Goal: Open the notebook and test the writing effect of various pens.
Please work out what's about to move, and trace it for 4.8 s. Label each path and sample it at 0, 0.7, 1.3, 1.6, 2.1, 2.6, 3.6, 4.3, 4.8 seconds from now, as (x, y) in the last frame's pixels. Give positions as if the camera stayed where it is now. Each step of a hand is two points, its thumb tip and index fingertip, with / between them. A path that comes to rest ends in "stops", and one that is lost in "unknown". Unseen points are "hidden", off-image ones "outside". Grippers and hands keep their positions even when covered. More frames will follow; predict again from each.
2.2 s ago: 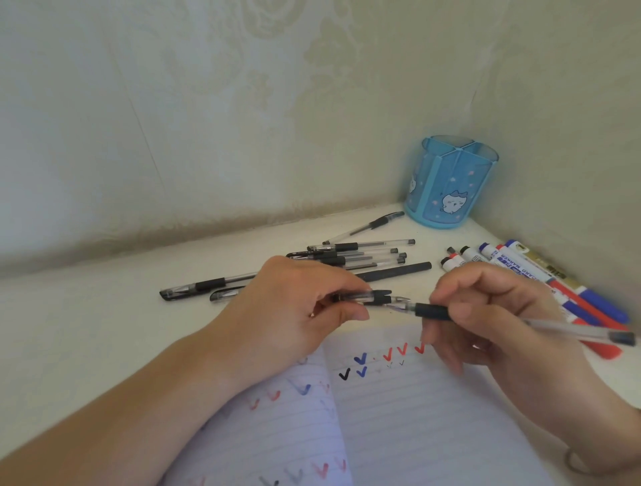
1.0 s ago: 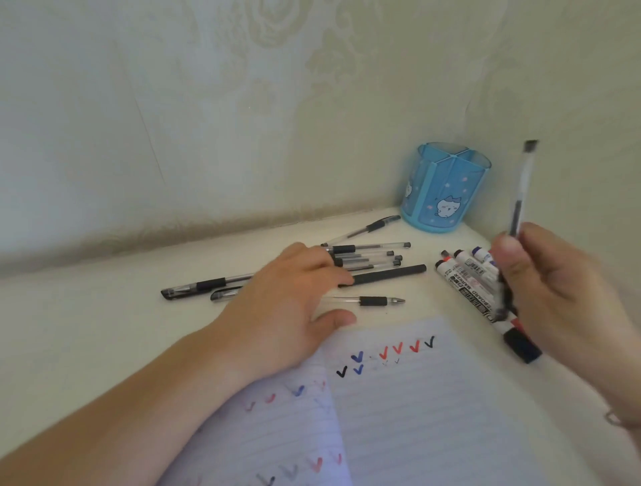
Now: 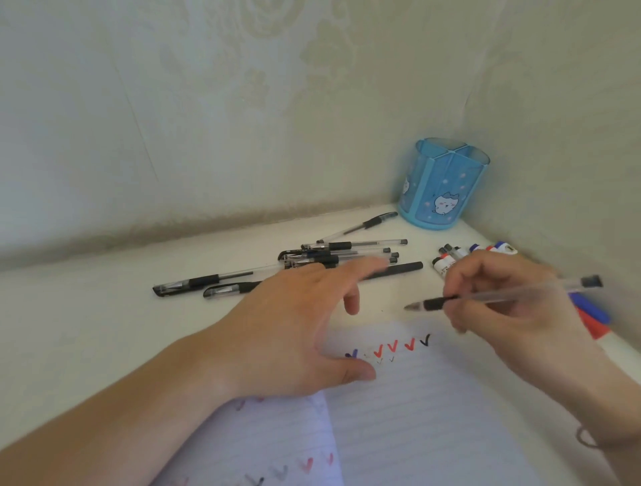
capless clear gel pen: (504, 295) (485, 310) (439, 465) hidden hidden hidden hidden hidden hidden
clear gel pen with black grip: (248, 288) (248, 288) (248, 288) (248, 288) (248, 288) (248, 288) (306, 192) (469, 336) (487, 299)
left hand: (380, 378)/(391, 266) (372, 379)/(373, 326) (230, 286)/(236, 279) outside outside outside (241, 210)/(254, 218) (410, 328)/(403, 332) (356, 302)/(367, 292)
right hand: (444, 312)/(440, 300) (436, 333)/(447, 332) (381, 334)/(414, 332) unknown

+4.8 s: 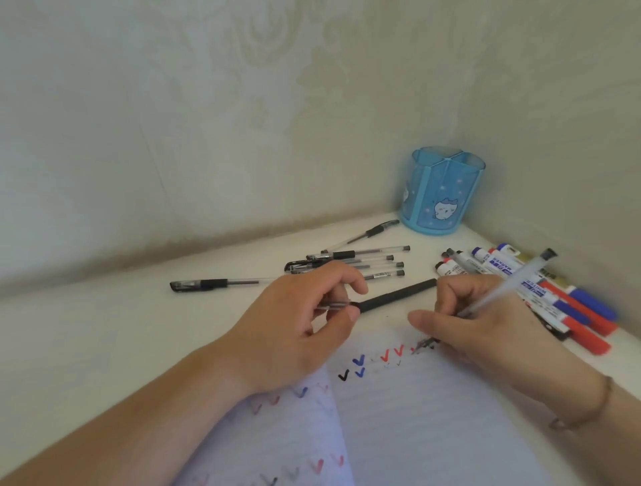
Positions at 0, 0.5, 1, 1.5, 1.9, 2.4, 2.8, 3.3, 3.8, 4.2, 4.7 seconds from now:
clear gel pen with black grip: (487, 300) (475, 307) (493, 304) (445, 321) (445, 313) (377, 318) hidden hidden hidden hidden hidden
clear gel pen with barcode label: (367, 277) (367, 277) (367, 277) (367, 277) (367, 277) (367, 277) (367, 277) (367, 277) (367, 277) (367, 277) (350, 279)
lined notebook with check marks: (343, 418) (343, 418) (343, 418) (343, 418) (343, 418) (343, 418) (343, 418) (343, 418) (343, 418) (344, 434) (356, 416)
left hand: (359, 307)/(369, 298) (374, 334)/(369, 305) (377, 320)/(373, 309) (374, 317)/(377, 297) (378, 306)/(382, 276) (267, 313)/(281, 285) outside outside outside/(3, 363) (312, 235)/(348, 242) (338, 320)/(313, 340)
right hand: (404, 316)/(449, 333) (409, 329)/(448, 339) (433, 321)/(438, 312) (416, 339)/(414, 325) (416, 340)/(413, 317) (426, 257)/(410, 247) unknown

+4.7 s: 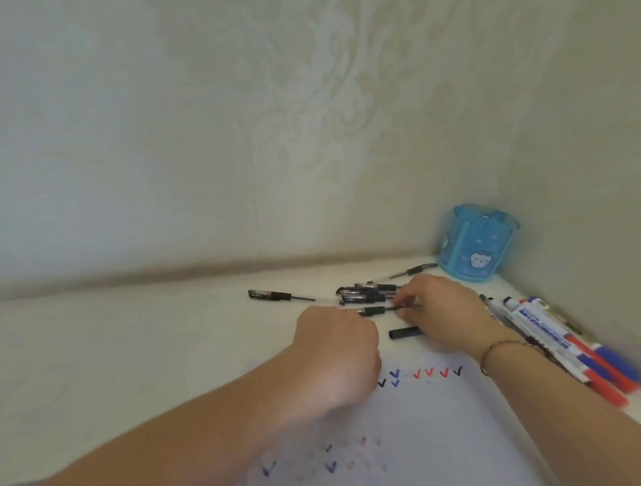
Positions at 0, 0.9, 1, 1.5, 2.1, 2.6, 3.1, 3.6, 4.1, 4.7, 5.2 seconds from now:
clear gel pen with barcode label: (391, 309) (516, 346) (527, 357) (504, 354) (534, 352) (484, 360) (490, 315) (520, 333) (518, 329) hidden hidden
clear gel pen with black grip: (296, 299) (296, 299) (296, 299) (296, 299) (296, 299) (296, 299) (296, 299) (307, 299) (300, 314) (454, 354) (480, 371)
lined notebook with check marks: (386, 426) (381, 413) stops
left hand: (381, 338)/(359, 350) (430, 382)/(419, 347) (424, 390)/(417, 358) (388, 334)/(435, 328) (416, 349)/(411, 334) (425, 351)/(427, 338) (435, 369)/(441, 307) (308, 293)/(311, 281) (315, 293)/(308, 294) (427, 353)/(427, 353) (435, 361)/(435, 361)
right hand: (395, 302)/(390, 298) (487, 337)/(453, 330) (447, 344)/(459, 354) (435, 352)/(467, 371) (471, 340)/(477, 343) (460, 360)/(445, 347) (461, 324)/(447, 323) (530, 326)/(550, 337) (523, 313)/(533, 323) (445, 374)/(450, 334) (457, 356)/(474, 370)

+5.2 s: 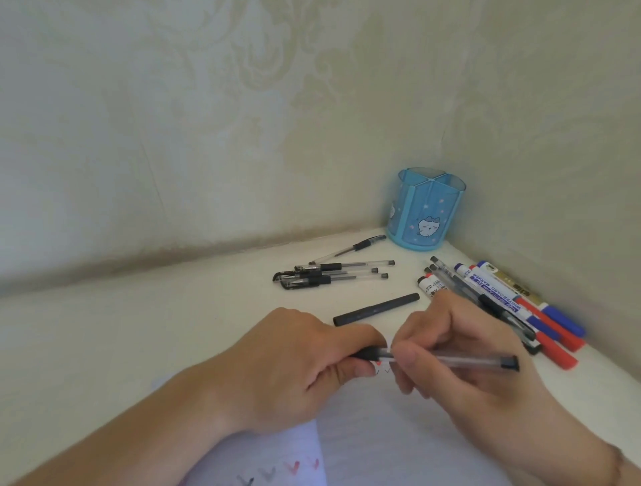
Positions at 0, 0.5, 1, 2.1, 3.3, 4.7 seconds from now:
clear gel pen with black grip: (431, 359) (486, 316) (467, 324) (455, 321) (514, 249) hidden
solid black pen: (376, 310) (376, 310) (376, 310) (376, 310) (376, 310) (382, 299)
left hand: (378, 354)/(380, 351) (321, 285)/(344, 279) (348, 327)/(359, 314) (346, 315)/(356, 299) (349, 321)/(343, 292) (353, 307)/(349, 297)
right hand: (402, 349)/(423, 363) (413, 313)/(433, 322) (407, 324)/(440, 347) (441, 320)/(429, 311) (496, 266)/(521, 253) (412, 299)/(415, 294)

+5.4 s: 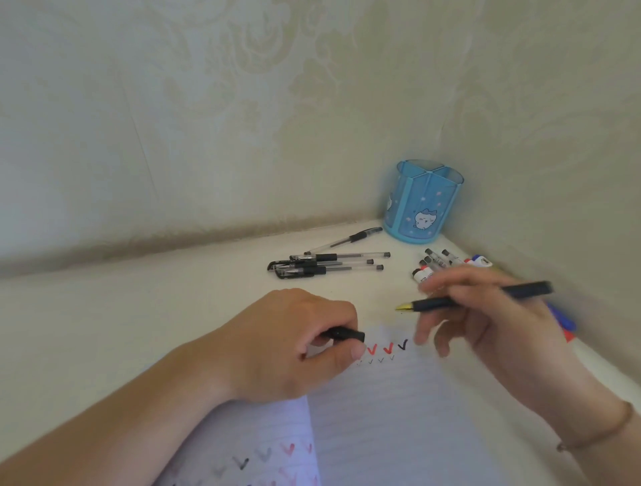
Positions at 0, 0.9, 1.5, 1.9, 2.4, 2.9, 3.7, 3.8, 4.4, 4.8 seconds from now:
solid black pen: (475, 298) (457, 313) (413, 323) (391, 313) (388, 309) (197, 355) hidden hidden hidden hidden
clear gel pen with black grip: (330, 270) (330, 270) (330, 270) (330, 270) (330, 270) (330, 270) (330, 270) (330, 270) (330, 270) (342, 263)
left hand: (368, 345)/(343, 350) (355, 419)/(327, 357) (359, 320)/(359, 315) (359, 311)/(358, 308) (335, 299)/(337, 253) outside outside outside (320, 380)/(280, 377) (344, 280)/(323, 270)
right hand: (432, 292)/(428, 298) (405, 321)/(438, 335) (400, 316)/(395, 314) (418, 330)/(404, 303) (409, 288)/(406, 288) (246, 198)/(250, 265) unknown

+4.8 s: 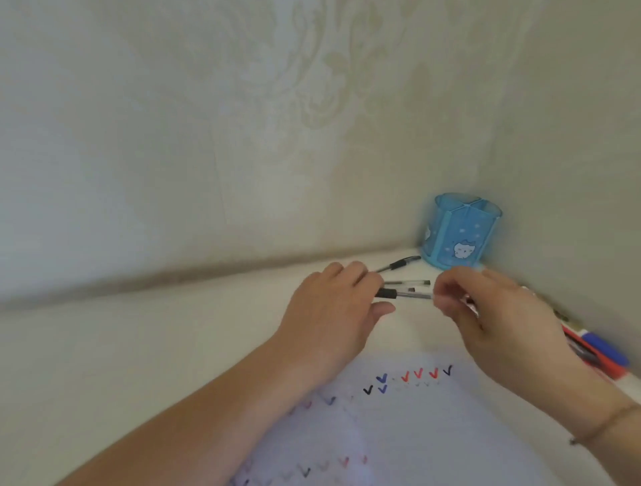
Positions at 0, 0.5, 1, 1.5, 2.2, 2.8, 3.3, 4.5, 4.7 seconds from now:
clear gel pen with black grip: (401, 295) (460, 334) (537, 343) (520, 343) (507, 352) (503, 349) (471, 358) (507, 314) hidden
clear gel pen with black grip: (391, 290) (391, 290) (391, 290) (391, 290) (391, 290) (391, 290) (391, 290) (399, 283) (485, 346)
left hand: (393, 308)/(371, 297) (427, 335)/(413, 343) (403, 443)/(381, 375) (399, 446)/(374, 371) (381, 340)/(391, 322) (400, 353)/(392, 334) (408, 359)/(400, 352) (359, 287)/(365, 283) (414, 344)/(422, 337)
right hand: (438, 294)/(438, 300) (453, 342)/(466, 342) (450, 348)/(480, 353) (443, 354)/(482, 371) (470, 349)/(464, 334) (477, 352)/(475, 343) (444, 367)/(450, 364) (496, 300)/(505, 302) (471, 366)/(460, 333)

